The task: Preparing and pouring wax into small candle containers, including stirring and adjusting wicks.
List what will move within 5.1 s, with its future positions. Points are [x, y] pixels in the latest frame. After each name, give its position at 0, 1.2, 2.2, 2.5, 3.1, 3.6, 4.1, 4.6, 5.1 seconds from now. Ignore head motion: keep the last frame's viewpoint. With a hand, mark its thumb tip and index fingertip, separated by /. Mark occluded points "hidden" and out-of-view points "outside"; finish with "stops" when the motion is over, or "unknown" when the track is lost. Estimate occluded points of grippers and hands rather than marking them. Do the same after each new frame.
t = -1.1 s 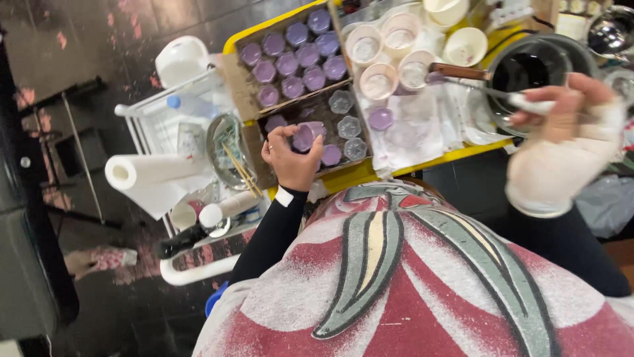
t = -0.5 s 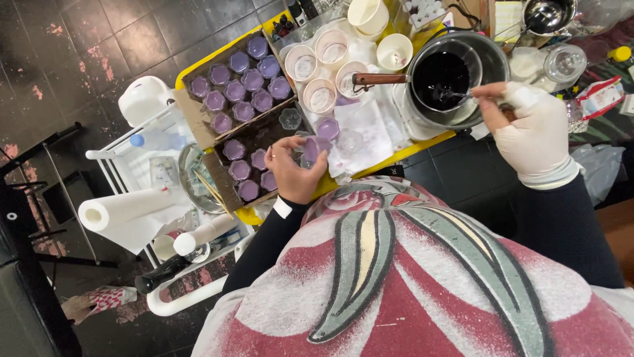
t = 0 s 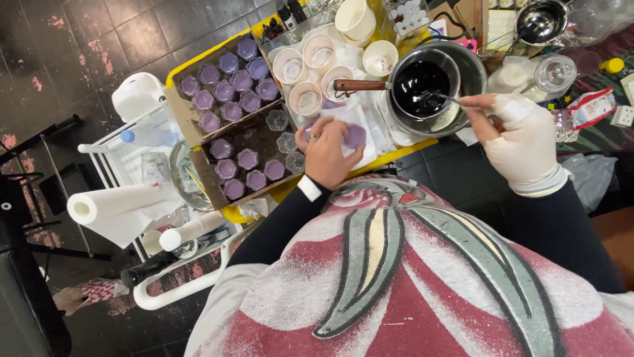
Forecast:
metal spoon with white handle: [448, 98] [471, 71] [501, 54] [356, 116] [237, 132] [246, 131] [252, 131] [235, 135] [245, 131]
left hand: [361, 146]/[348, 134] [357, 132]/[334, 114] [342, 140]/[320, 124] [278, 156]/[259, 149] [232, 186]/[213, 181] [227, 188]/[208, 181] stops
right hand: [471, 110]/[468, 102] [519, 52]/[522, 40] [567, 31]/[562, 23] [409, 113]/[387, 115] [246, 127]/[254, 124] [254, 120]/[258, 117] [263, 119]/[271, 117] [242, 128]/[255, 124] [254, 118]/[264, 115]

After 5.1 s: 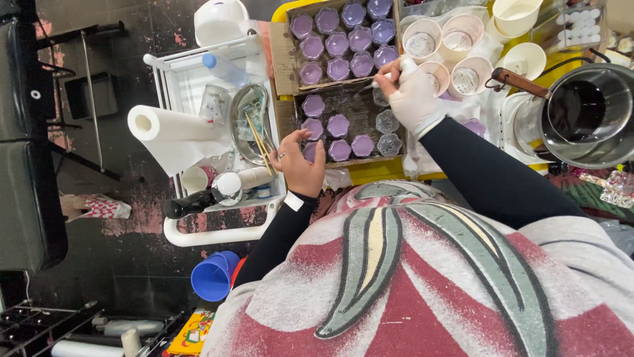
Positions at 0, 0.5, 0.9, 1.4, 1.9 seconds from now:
right hand: [380, 78]/[395, 78] [378, 82]/[393, 82] [371, 87]/[386, 87] [369, 88]/[382, 88] [364, 89]/[378, 89]

